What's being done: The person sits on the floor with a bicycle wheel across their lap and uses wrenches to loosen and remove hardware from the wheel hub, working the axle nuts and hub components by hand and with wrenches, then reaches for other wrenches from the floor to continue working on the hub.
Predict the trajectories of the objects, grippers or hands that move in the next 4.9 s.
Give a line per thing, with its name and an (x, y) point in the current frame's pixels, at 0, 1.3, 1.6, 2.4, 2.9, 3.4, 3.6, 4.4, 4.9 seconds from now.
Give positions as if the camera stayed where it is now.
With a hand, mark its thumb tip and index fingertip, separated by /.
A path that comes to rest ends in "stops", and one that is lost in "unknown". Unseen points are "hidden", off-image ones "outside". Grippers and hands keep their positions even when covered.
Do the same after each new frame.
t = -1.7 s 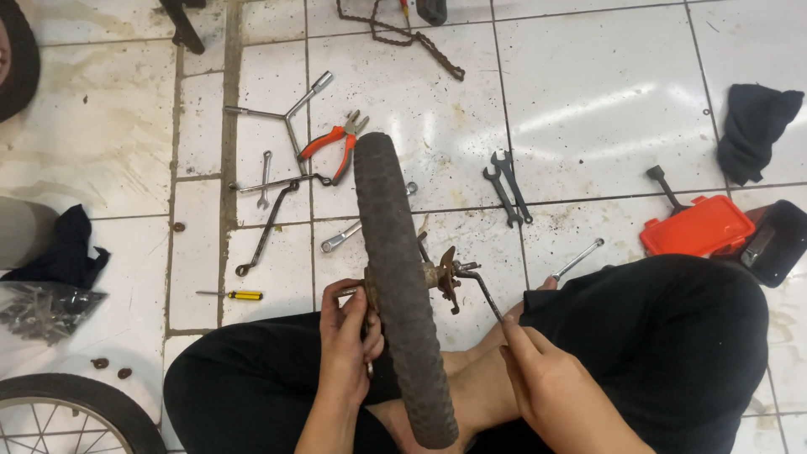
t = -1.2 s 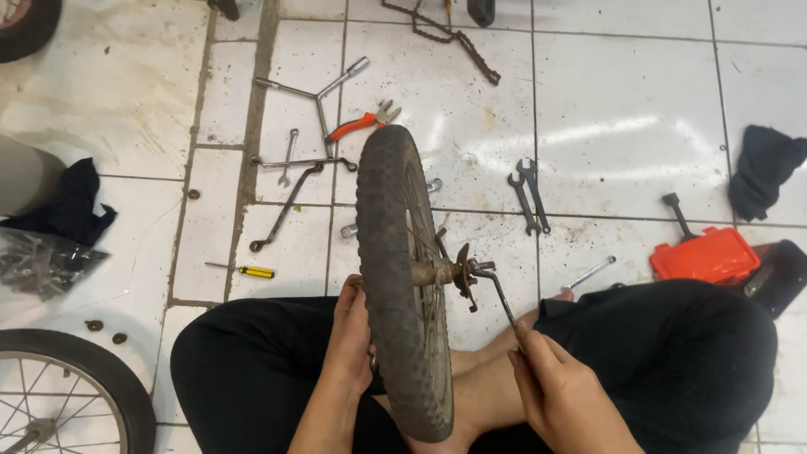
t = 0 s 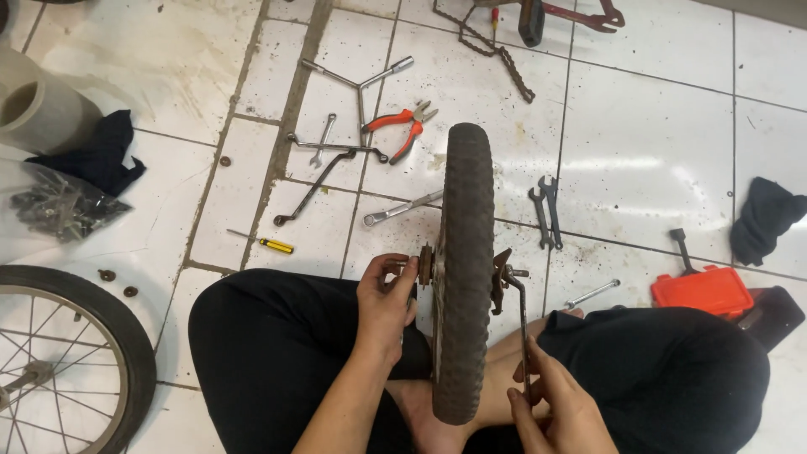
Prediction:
small bicycle wheel with knobby tire and rusty hub: (463, 272) (524, 288) (519, 274) (486, 268) (485, 265) (499, 269) (510, 267) (500, 270) (487, 266)
long dark offset ring wrench: (523, 328) (634, 256) (629, 330) (575, 328) (601, 307) (603, 304) (612, 296) (575, 333) (555, 352)
worn steel open-end wrench: (409, 296) hidden hidden hidden hidden hidden hidden hidden (422, 311)
left hand: (415, 258)/(410, 265) (464, 263)/(450, 262) (454, 255)/(444, 259) (438, 256)/(429, 256) (439, 257)/(429, 257) (441, 258)/(431, 258) (450, 259)/(438, 262) (442, 255)/(432, 259) (422, 268)/(420, 259)
right hand: (511, 393)/(523, 333) (677, 183)/(632, 246) (625, 316)/(605, 348) (557, 360)/(567, 323) (615, 338)/(590, 301) (626, 331)/(596, 303) (624, 318)/(594, 303) (543, 379)/(556, 322) (540, 367)/(550, 324)

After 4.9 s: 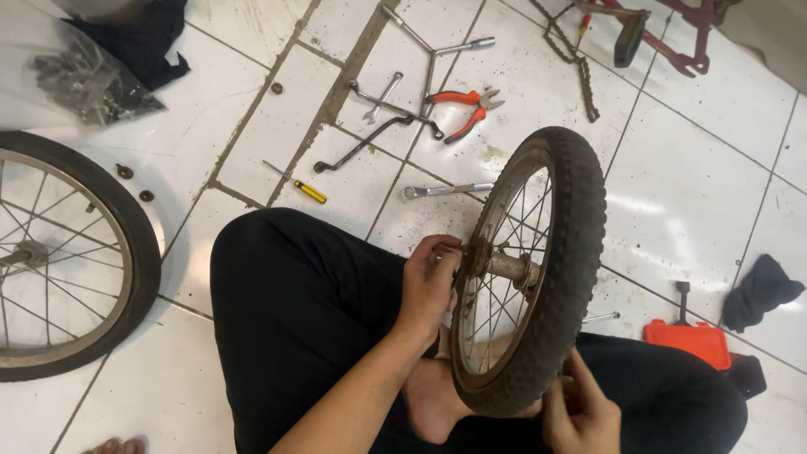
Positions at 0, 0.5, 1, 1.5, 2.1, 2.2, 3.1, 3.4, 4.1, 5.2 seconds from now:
small bicycle wheel with knobby tire and rusty hub: (525, 270) (544, 272) (548, 275) (545, 274) (533, 279) (525, 273) (536, 283) (531, 282) (541, 298) (536, 289)
long dark offset ring wrench: (565, 366) (596, 360) (630, 353) (626, 328) (595, 341) (587, 331) (603, 362) (619, 367) (605, 369) (580, 383)
worn steel open-end wrench: (451, 296) (463, 273) (463, 277) (463, 281) hidden hidden (469, 284) (455, 302) (459, 311) (460, 304)
left hand: (463, 255)/(463, 246) (477, 267)/(469, 250) (477, 270)/(467, 254) (481, 272)/(467, 246) (476, 262)/(479, 257) (471, 259)/(475, 245) (479, 264)/(485, 228) (478, 263)/(485, 233) (484, 274)/(494, 252) (479, 273)/(488, 248)
right hand: (548, 376)/(565, 338) (592, 371)/(576, 366) (630, 365)/(616, 334) (639, 346)/(599, 324) (614, 382)/(591, 335) (611, 383)/(591, 333) (616, 392)/(576, 342) (647, 405)/(595, 354) (608, 388)/(599, 382) (577, 409)/(583, 365)

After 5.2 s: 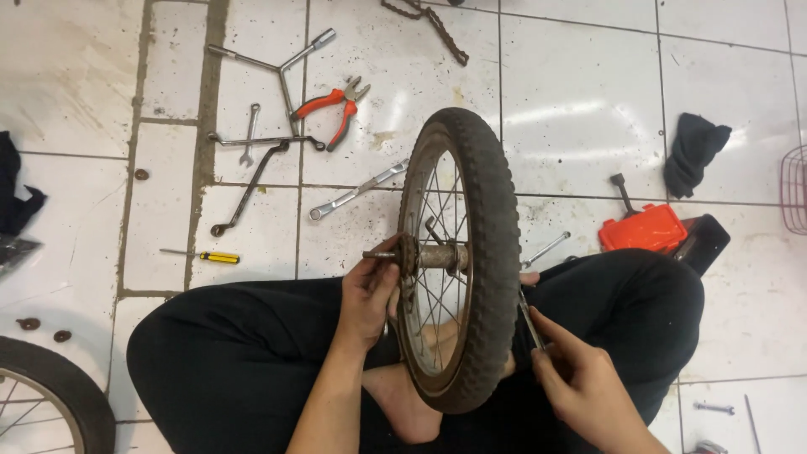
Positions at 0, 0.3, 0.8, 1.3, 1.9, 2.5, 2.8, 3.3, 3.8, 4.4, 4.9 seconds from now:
small bicycle wheel with knobby tire and rusty hub: (456, 259) (456, 261) (460, 261) (465, 248) (455, 253) (461, 252) (473, 243) (465, 249) (444, 254) (428, 247) (420, 249)
long dark offset ring wrench: (532, 328) (538, 323) (527, 336) (529, 329) (532, 322) (514, 296) (507, 286) (516, 295) (528, 307) (489, 286) (478, 295)
worn steel open-end wrench: (391, 305) (389, 307) (390, 304) (391, 298) (385, 305) (392, 299) (392, 300) (392, 302) (383, 303) (376, 298) (372, 301)
left hand: (396, 268)/(397, 239) (396, 268)/(397, 241) (397, 266)/(400, 239) (392, 264)/(390, 239) (390, 266)/(391, 239) (395, 262)/(394, 234) (392, 259)/(392, 242) (391, 265)/(391, 237) (386, 265)/(386, 238) (376, 259)/(380, 238) (373, 259)/(375, 235)
right hand: (536, 354)/(530, 309) (548, 349)/(529, 306) (527, 352)/(528, 344) (494, 376)/(504, 380) (533, 345)/(528, 300) (523, 352)/(539, 353) (516, 368)/(526, 369) (516, 354)/(523, 349) (539, 337)/(517, 291) (492, 349)/(496, 296) (476, 341)/(490, 299)

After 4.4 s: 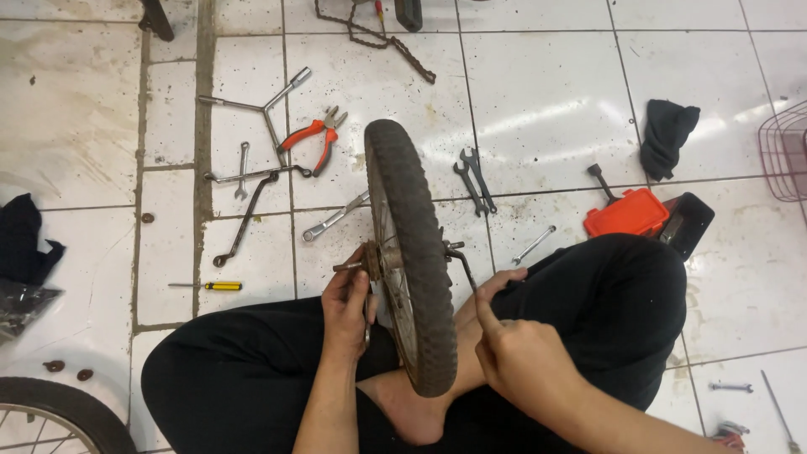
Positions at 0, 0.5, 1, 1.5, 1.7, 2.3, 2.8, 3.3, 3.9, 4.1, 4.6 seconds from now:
small bicycle wheel with knobby tire and rusty hub: (410, 257) (403, 260) (418, 260) (424, 252) (423, 247) (424, 255) (426, 257) (419, 265) (400, 268) (409, 267) (419, 257)
long dark offset ring wrench: (474, 288) (466, 298) (492, 305) (500, 288) (503, 282) (510, 264) (474, 250) (446, 238) stops
worn steel open-end wrench: (367, 310) (364, 313) (368, 317) (370, 314) (372, 311) (373, 313) hidden hidden (305, 291) (304, 290) (382, 303)
left hand: (362, 274)/(366, 254) (359, 274)/(361, 252) (366, 276)/(369, 254) (369, 273)/(370, 253) (367, 271)/(368, 253) (369, 275)/(367, 251) (372, 273)/(372, 254) (377, 274)/(373, 249) (318, 281)/(315, 285) (319, 275)/(306, 276) (386, 286)/(385, 295)
right hand: (482, 347)/(479, 296) (468, 342)/(474, 300) (501, 338)/(487, 291) (485, 347)/(490, 332) (485, 337)/(489, 341) (511, 296)/(514, 265) (466, 234)/(471, 223) (429, 276)/(453, 188) (431, 254)/(457, 177) (445, 253)/(468, 180) (444, 266)/(463, 197)

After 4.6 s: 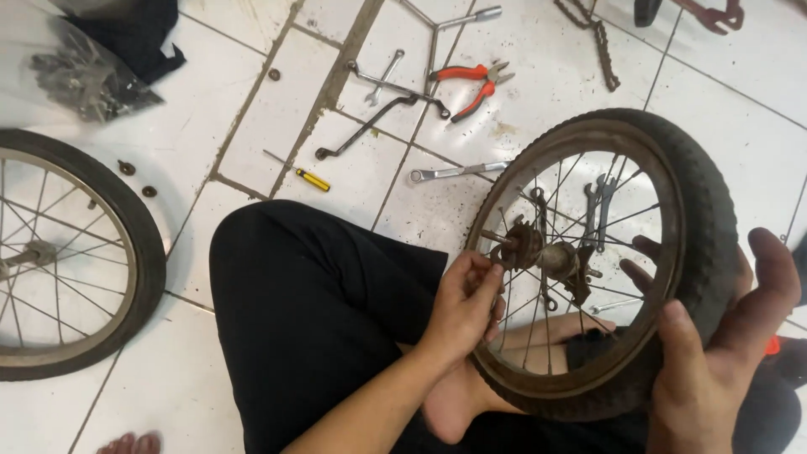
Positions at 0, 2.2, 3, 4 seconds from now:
small bicycle wheel with knobby tire and rusty hub: (593, 265) (607, 261) (610, 262) (600, 270)
left hand: (501, 270)/(495, 278) (528, 269)/(523, 262) (515, 265)/(516, 265) (523, 260)/(500, 265)
right hand: (674, 296)/(759, 235) (710, 346)/(728, 267) (703, 325)/(774, 253) (690, 330)/(755, 256)

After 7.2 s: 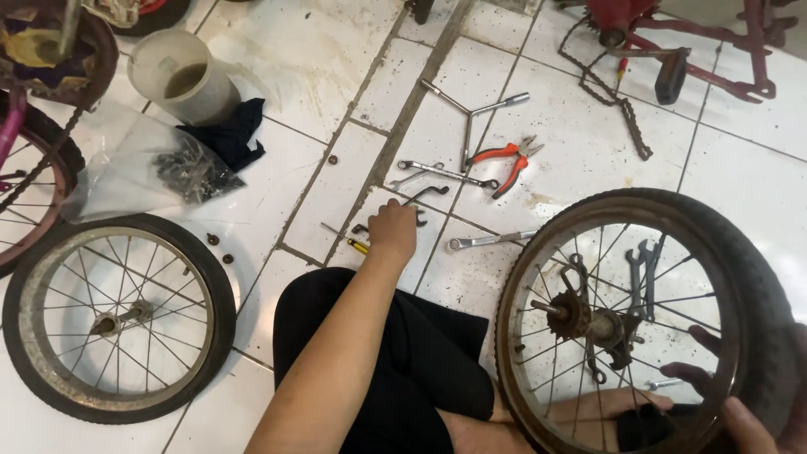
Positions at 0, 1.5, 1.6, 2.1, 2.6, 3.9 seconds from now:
small bicycle wheel with knobby tire and rusty hub: hidden (638, 319) (635, 318) (636, 310) (628, 311) (633, 353)
worn steel open-end wrench: (393, 222) (522, 324) (524, 327) (519, 324) (515, 340) (479, 320)
left hand: (398, 233)/(406, 223) (508, 310)/(557, 301) (511, 315)/(560, 299) (516, 330)/(539, 333) (516, 347)/(529, 321) (493, 309)/(497, 314)

